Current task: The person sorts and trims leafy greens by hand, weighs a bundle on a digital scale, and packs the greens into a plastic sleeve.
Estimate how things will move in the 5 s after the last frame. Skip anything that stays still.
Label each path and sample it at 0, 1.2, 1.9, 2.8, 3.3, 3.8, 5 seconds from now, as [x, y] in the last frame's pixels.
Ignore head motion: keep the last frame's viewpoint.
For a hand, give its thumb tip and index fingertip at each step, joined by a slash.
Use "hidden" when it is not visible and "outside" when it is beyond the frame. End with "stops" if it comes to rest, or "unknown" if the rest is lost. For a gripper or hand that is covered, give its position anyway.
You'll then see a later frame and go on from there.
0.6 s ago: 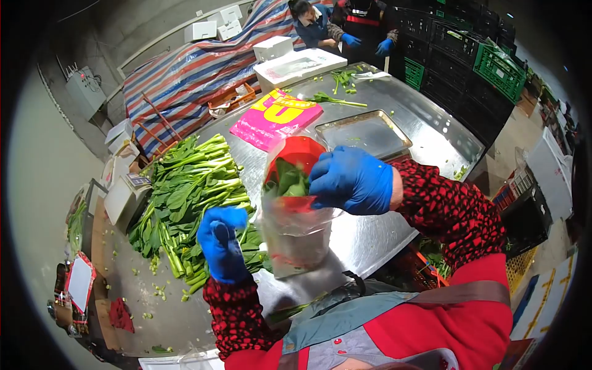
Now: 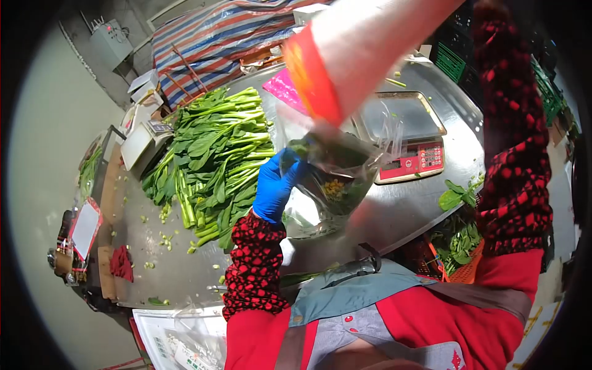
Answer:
clear plastic sleeve of leafy greens: [328, 180] [322, 160] [343, 202] [345, 223] [343, 227] [343, 223] [341, 211]
white wrapping sheet with red edges: [365, 46] [300, 162] stops
left hand: [302, 168]/[301, 152] [267, 137]/[281, 132] [325, 241]/[331, 237] [332, 280]/[334, 282] [327, 280]/[332, 285] [333, 282]/[337, 286] [321, 267]/[322, 266]
right hand: [433, 0]/outside [390, 103]/[381, 108] [388, 226]/[389, 232] [403, 264]/[402, 259] [370, 279]/[366, 272] [343, 293]/[344, 288] [378, 242]/[379, 244]

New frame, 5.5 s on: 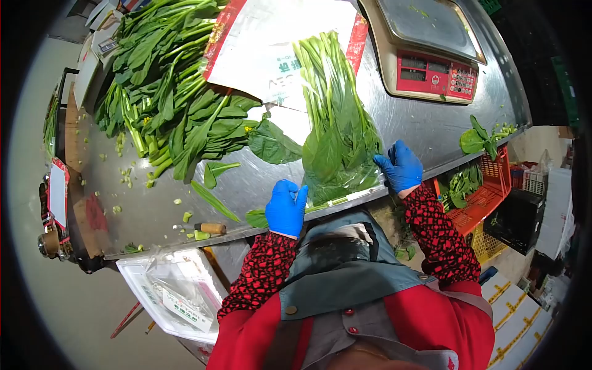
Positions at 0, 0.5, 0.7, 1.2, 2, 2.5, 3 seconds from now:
clear plastic sleeve of leafy greens: [337, 125] [336, 125] [336, 125] [338, 126] [353, 128] [350, 125] [356, 126]
left hand: [304, 187]/[293, 196] [295, 187]/[288, 191] [294, 187]/[289, 189] [313, 138]/[317, 125] [373, 222]/[376, 206] [383, 212]/[385, 209] [403, 211]/[394, 214]
right hand: [379, 155]/[394, 158] [397, 149]/[402, 149] [405, 142]/[407, 137] [399, 177]/[399, 172] [400, 210]/[389, 206] [389, 204]/[387, 189] [380, 156]/[385, 141]

